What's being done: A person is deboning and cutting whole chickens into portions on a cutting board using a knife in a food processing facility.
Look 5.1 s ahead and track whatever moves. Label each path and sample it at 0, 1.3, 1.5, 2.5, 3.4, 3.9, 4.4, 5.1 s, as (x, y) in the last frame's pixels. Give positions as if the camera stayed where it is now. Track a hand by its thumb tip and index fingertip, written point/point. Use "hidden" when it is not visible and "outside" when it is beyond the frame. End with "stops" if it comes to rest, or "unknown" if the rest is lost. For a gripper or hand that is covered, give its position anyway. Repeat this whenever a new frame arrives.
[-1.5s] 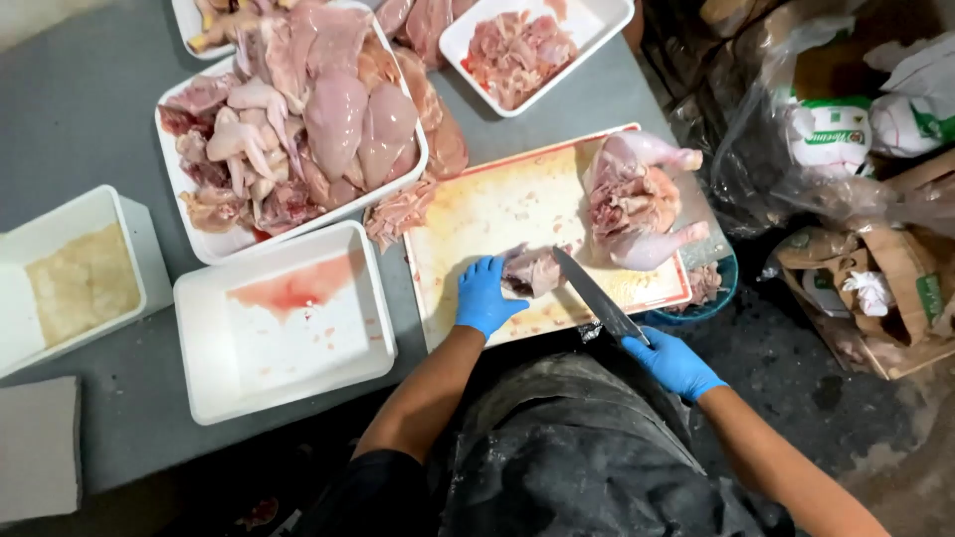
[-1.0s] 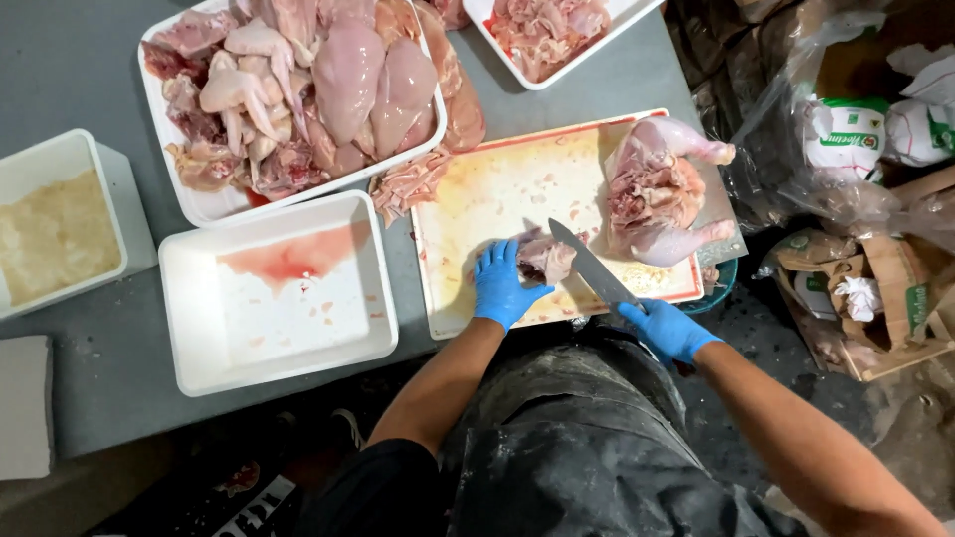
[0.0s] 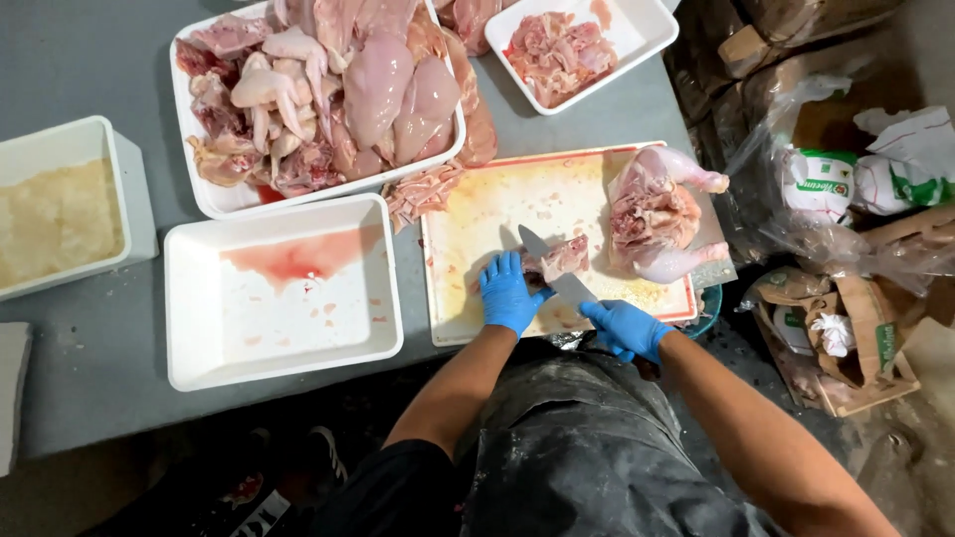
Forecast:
large knife: (570, 286) (596, 280) (605, 296) (617, 302) (604, 278) (561, 278) (563, 282) (575, 281)
bony chicken back piece: (555, 260) (543, 268) (543, 268) (571, 259) (528, 261) (537, 263) (534, 265) (493, 245)
left hand: (552, 290)/(520, 256) (503, 213)/(493, 206) (555, 98)/(524, 50) (568, 294)/(549, 263) (529, 273)/(509, 256) (523, 272)/(521, 262) (534, 269)/(525, 257) (497, 267)/(478, 241)
right hand: (578, 306)/(596, 329) (600, 313)/(617, 322) (615, 331)/(626, 333) (628, 349)/(638, 353) (625, 325)/(637, 327) (570, 337)/(580, 340) (579, 329)/(587, 337) (616, 325)/(625, 328)

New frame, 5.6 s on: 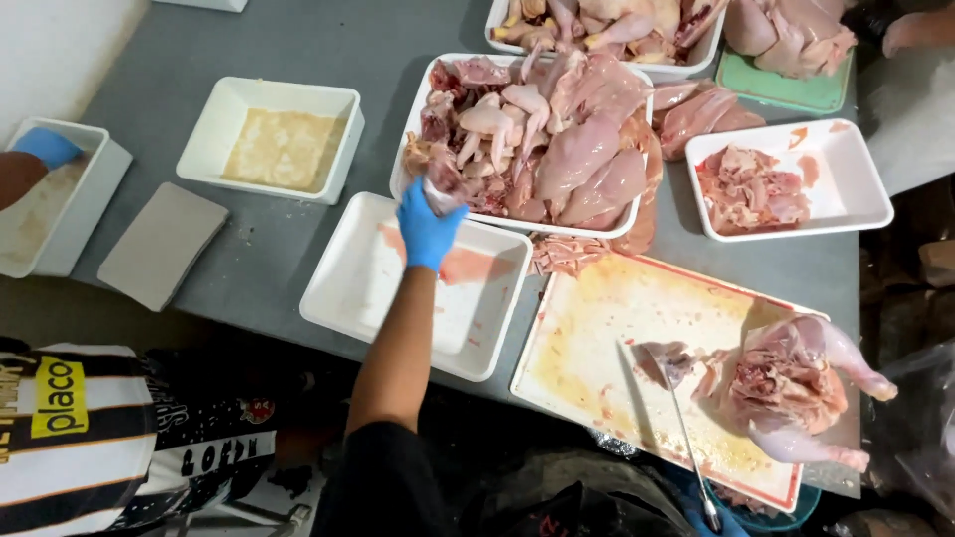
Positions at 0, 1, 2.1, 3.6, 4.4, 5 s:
large knife: (683, 433) outside outside (754, 356) (718, 339) (717, 412)
bony chicken back piece: (443, 186) (416, 172) stops
small bony chicken end piece: (664, 362) (659, 395) hidden hidden hidden hidden
chicken hindquarter with backbone: (791, 388) (791, 388) (791, 388) (720, 368) (693, 378) (669, 367)
left hand: (468, 209)/(428, 184) (675, 390)/(659, 384) (601, 296)/(612, 289) (695, 347)/(678, 350) (674, 352)/(653, 360) (649, 342)/(624, 352)
right hand: (686, 507)/(695, 500) outside outside (787, 431)/(804, 430) (737, 413)/(752, 418) (723, 449)/(734, 451)

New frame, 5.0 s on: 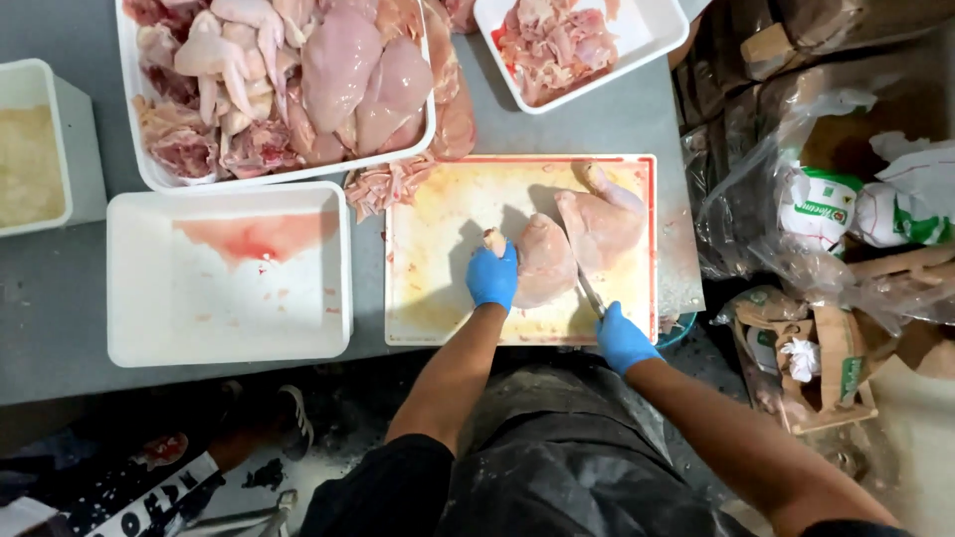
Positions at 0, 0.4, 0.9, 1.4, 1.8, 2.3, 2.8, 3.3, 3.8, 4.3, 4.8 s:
large knife: (586, 286) (581, 287) (591, 310) (566, 277) (559, 270) (542, 260) (539, 263) (544, 313) (544, 317) (536, 323) (530, 277)
chicken hindquarter with backbone: (537, 260) (518, 212) (508, 243) (511, 234) (508, 233) (499, 235) (500, 236) (495, 239) (491, 238) (492, 239) (489, 231)
left hand: (512, 243)/(497, 259) (505, 205)/(494, 206) (519, 285)/(509, 244) (511, 275)/(508, 265) (502, 273)/(500, 263) (507, 260)/(487, 259) (491, 256)/(479, 257) (484, 267)/(473, 262) (481, 270)/(470, 263) (474, 263)/(468, 259) (491, 269)/(465, 258)
right hand: (597, 318)/(609, 315) (599, 335)/(612, 332) (602, 370)/(616, 367) (585, 336)/(596, 331) (582, 330)/(595, 324) (566, 321)/(582, 318) (565, 315)/(581, 312) (570, 357)/(586, 354) (570, 347)/(593, 356) (561, 354)/(589, 365) (559, 324)/(582, 329)

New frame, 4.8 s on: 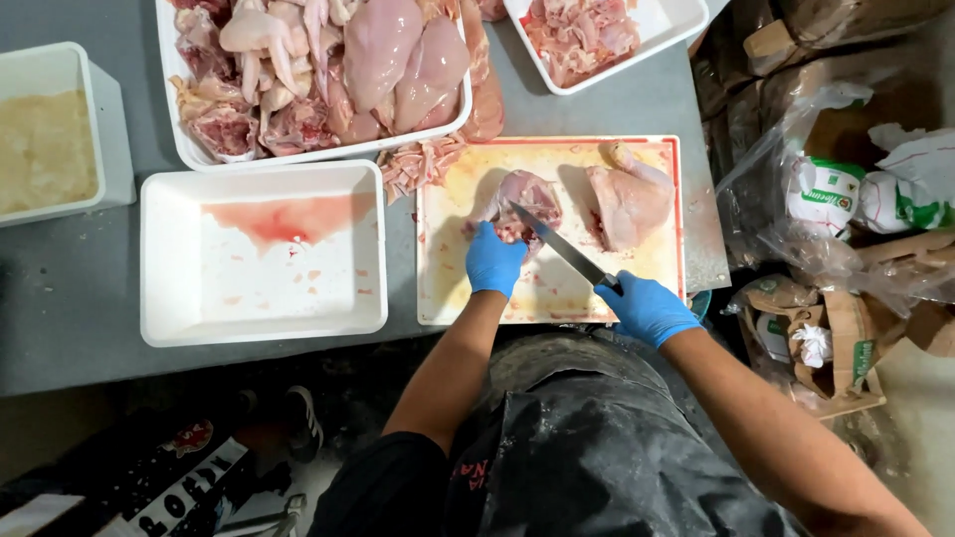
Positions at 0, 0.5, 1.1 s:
large knife: (567, 251) (571, 252) (550, 281)
left hand: (527, 245)/(499, 236) (498, 268)/(491, 257) (519, 279)/(501, 273)
right hand: (598, 294)/(619, 300) (599, 293)/(620, 301) (565, 299)/(583, 301)

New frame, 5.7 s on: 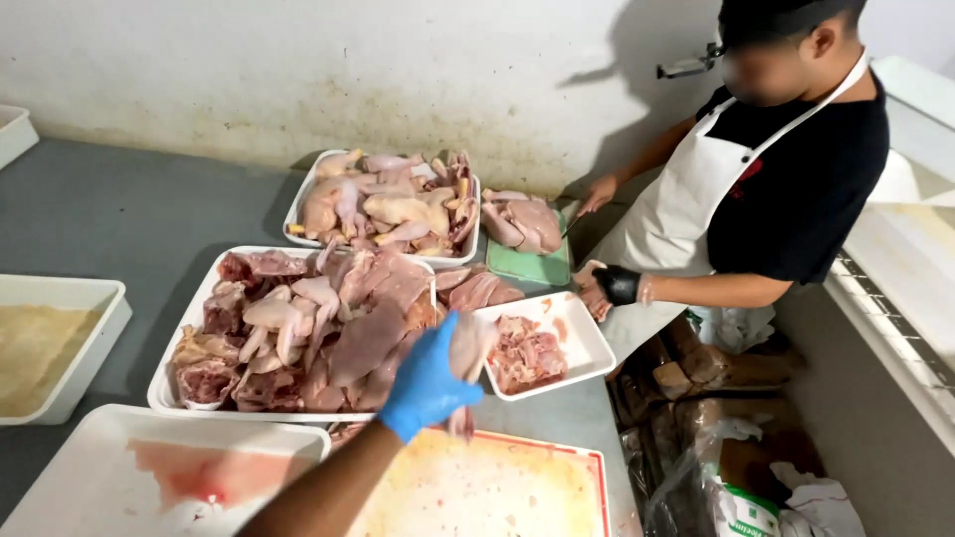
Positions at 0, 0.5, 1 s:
left hand: (477, 390)/(462, 312) (503, 350)/(505, 342) outside

